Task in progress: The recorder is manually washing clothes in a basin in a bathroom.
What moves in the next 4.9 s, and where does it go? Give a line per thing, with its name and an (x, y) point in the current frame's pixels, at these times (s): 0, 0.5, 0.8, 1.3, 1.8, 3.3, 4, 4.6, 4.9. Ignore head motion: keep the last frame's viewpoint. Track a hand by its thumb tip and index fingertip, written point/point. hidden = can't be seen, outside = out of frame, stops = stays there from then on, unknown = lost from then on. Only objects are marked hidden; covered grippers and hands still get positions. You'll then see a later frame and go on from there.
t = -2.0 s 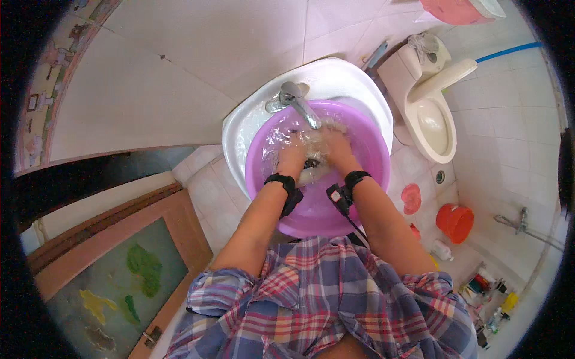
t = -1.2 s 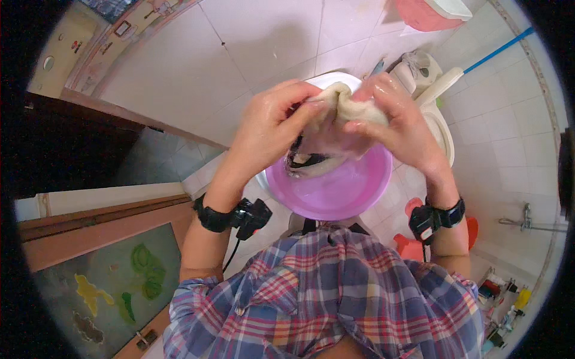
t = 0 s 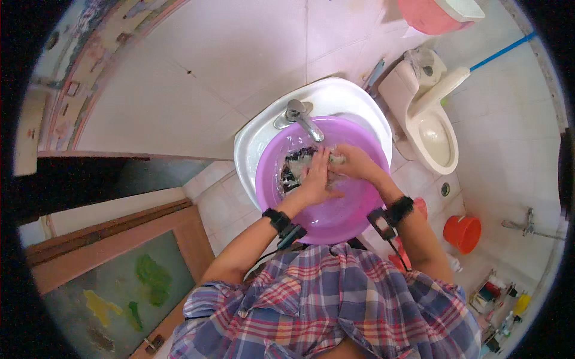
cream garment with black trim: (314, 162) (341, 134) (344, 109) (327, 145) (340, 149) (323, 150) (347, 161) (343, 159) (338, 149)
left hand: (341, 192)/(328, 150) (362, 178)/(357, 155) (358, 158)/(360, 147) (330, 131)/(347, 134) (353, 161)/(357, 170) (341, 161)/(322, 150) (328, 163)/(389, 164) (366, 181)/(358, 178) (358, 159)/(348, 159)
right hand: (332, 166)/(337, 157) (322, 114)/(340, 91) (340, 18)/(340, 18) (340, 160)/(343, 138) (351, 121)/(335, 124) (320, 137)/(326, 125) (414, 128)/(365, 102) (345, 108)/(329, 109) (346, 106)/(335, 105)

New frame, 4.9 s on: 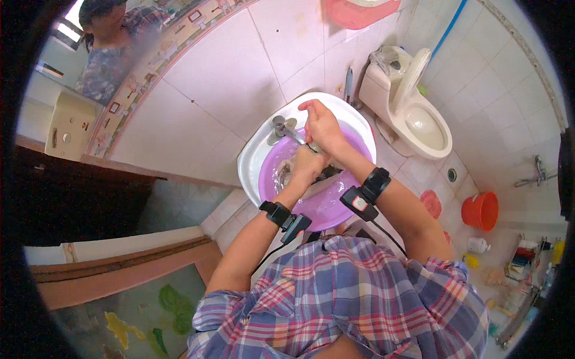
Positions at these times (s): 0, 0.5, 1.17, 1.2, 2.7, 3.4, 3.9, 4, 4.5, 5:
cream garment with black trim: (314, 148) (307, 146) (252, 109) (251, 108) (262, 121) stops
cream garment with black trim: (320, 180) (320, 180) (320, 180) (320, 180) (304, 169) (291, 169) (301, 184) (300, 185) (294, 189) (290, 179)
left hand: (330, 150)/(324, 153) (326, 146)/(314, 140) (274, 111)/(268, 112) (273, 113)/(267, 114) (312, 170)/(310, 160) (268, 162)/(271, 156) (300, 175)/(302, 166) (302, 178)/(304, 168) (290, 187)/(291, 175) (267, 178)/(272, 174)
right hand: (307, 109)/(301, 112) (311, 109)/(307, 107) (297, 140)/(293, 149) (297, 143)/(293, 151) (314, 160)/(313, 158) (324, 160)/(320, 160) (309, 183)/(306, 176) (305, 190)/(300, 182) (313, 185)/(308, 182) (323, 178)/(325, 159)

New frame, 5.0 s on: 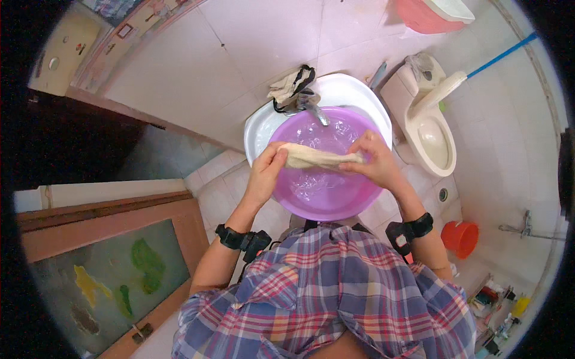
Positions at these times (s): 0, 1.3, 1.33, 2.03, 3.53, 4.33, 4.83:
cream garment with black trim: (318, 159) (325, 151) (325, 150) (323, 140) (320, 132) (332, 139) (348, 148)
left hand: (287, 150)/(292, 147) (302, 147)/(301, 142) (301, 148)/(301, 143) (318, 137)/(308, 115) (338, 165)/(330, 135) (333, 126)/(349, 132) (358, 156)/(355, 161)
right hand: (347, 166)/(354, 147) (344, 148)/(344, 135) (345, 150)/(345, 137) (326, 146)/(324, 118) (317, 121)/(319, 100) (348, 148)/(353, 135) (352, 122)/(344, 123)

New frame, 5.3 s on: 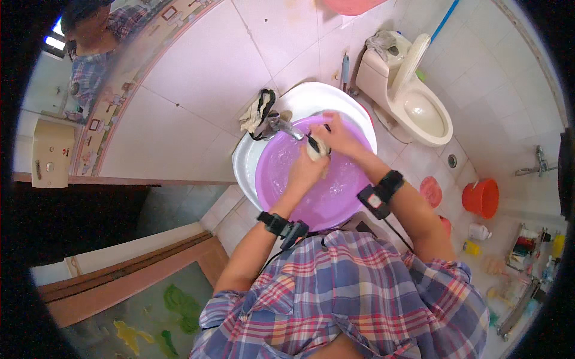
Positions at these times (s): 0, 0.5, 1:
cream garment with black trim: (316, 147) (310, 157) (317, 157)
left hand: (324, 156)/(312, 150) (316, 155)/(333, 167) (321, 166)/(315, 163)
right hand: (319, 129)/(324, 118) (327, 146)/(306, 124) (332, 149)/(329, 144)

